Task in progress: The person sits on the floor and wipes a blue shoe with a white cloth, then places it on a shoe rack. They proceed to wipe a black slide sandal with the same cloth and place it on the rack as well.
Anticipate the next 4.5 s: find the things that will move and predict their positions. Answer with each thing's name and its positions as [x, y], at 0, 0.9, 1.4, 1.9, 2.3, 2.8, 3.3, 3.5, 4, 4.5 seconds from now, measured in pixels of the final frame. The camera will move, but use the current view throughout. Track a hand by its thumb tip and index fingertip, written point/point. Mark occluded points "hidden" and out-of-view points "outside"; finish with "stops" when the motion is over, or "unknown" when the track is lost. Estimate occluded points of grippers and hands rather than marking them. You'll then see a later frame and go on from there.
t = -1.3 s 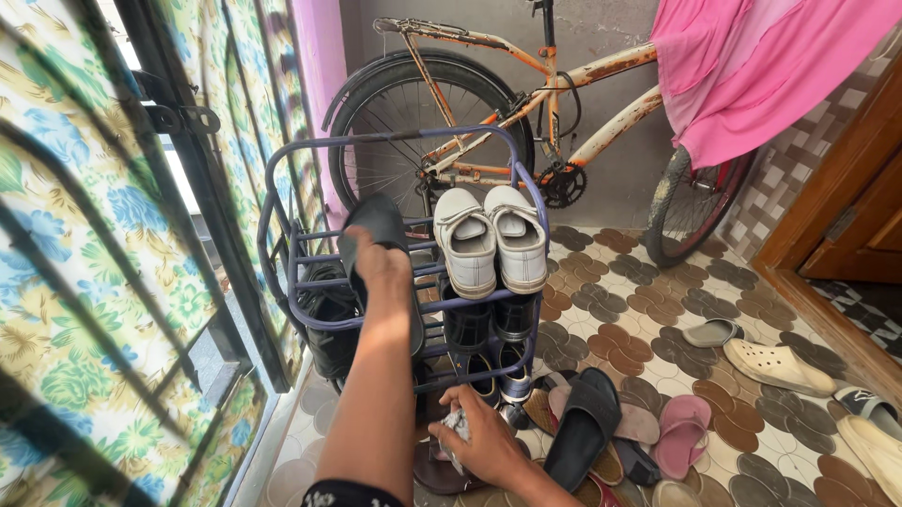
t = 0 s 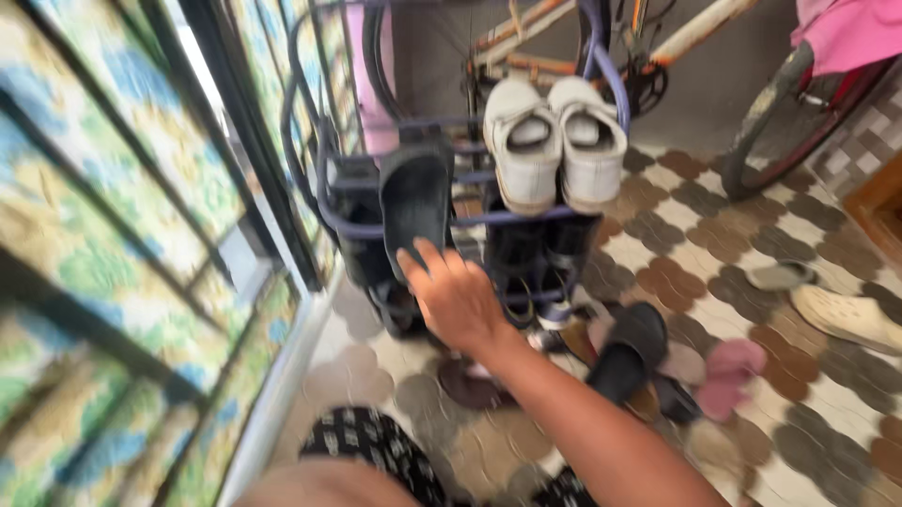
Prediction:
black slide sandal: [417, 206] [413, 177] [420, 192] [427, 182] [429, 181] [431, 186] [428, 188] [428, 187] [429, 190] [429, 197]
white cloth: hidden hidden [445, 265] [417, 206] [417, 209] [418, 214] [418, 218] [412, 188] [413, 183] [415, 177]
right hand: [416, 280]/[399, 243] [416, 265]/[404, 220] [428, 277]/[443, 241] [425, 207]/[422, 186] [414, 196]/[408, 196] [403, 185]/[404, 175] [427, 237]/[410, 215] [422, 205]/[411, 197] [413, 199]/[400, 190] [451, 190]/[419, 192]

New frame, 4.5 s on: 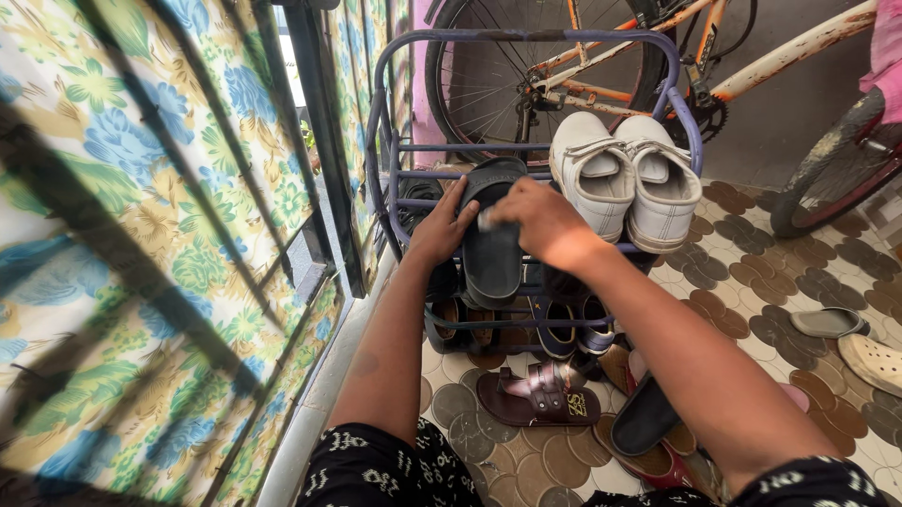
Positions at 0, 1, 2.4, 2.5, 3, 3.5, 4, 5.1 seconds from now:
black slide sandal: [492, 235] [492, 221] [479, 213] [478, 210] [482, 216] [480, 212] [479, 214] [482, 249]
white cloth: [486, 220] [477, 253] [489, 250] [489, 262] [502, 289] [473, 252] hidden [582, 359]
left hand: [473, 203]/[461, 175] [458, 216]/[447, 173] [451, 224]/[435, 173] [451, 223]/[436, 173] [451, 222]/[439, 174] [451, 222]/[440, 174] [450, 222]/[437, 173] [457, 237]/[430, 187]
right hand: [522, 234]/[490, 235] [501, 280]/[490, 276] [505, 271]/[479, 254] [500, 259]/[481, 249] [512, 294]/[489, 281] [476, 256]/[474, 244] [510, 231]/[504, 231] [588, 369]/[567, 348]

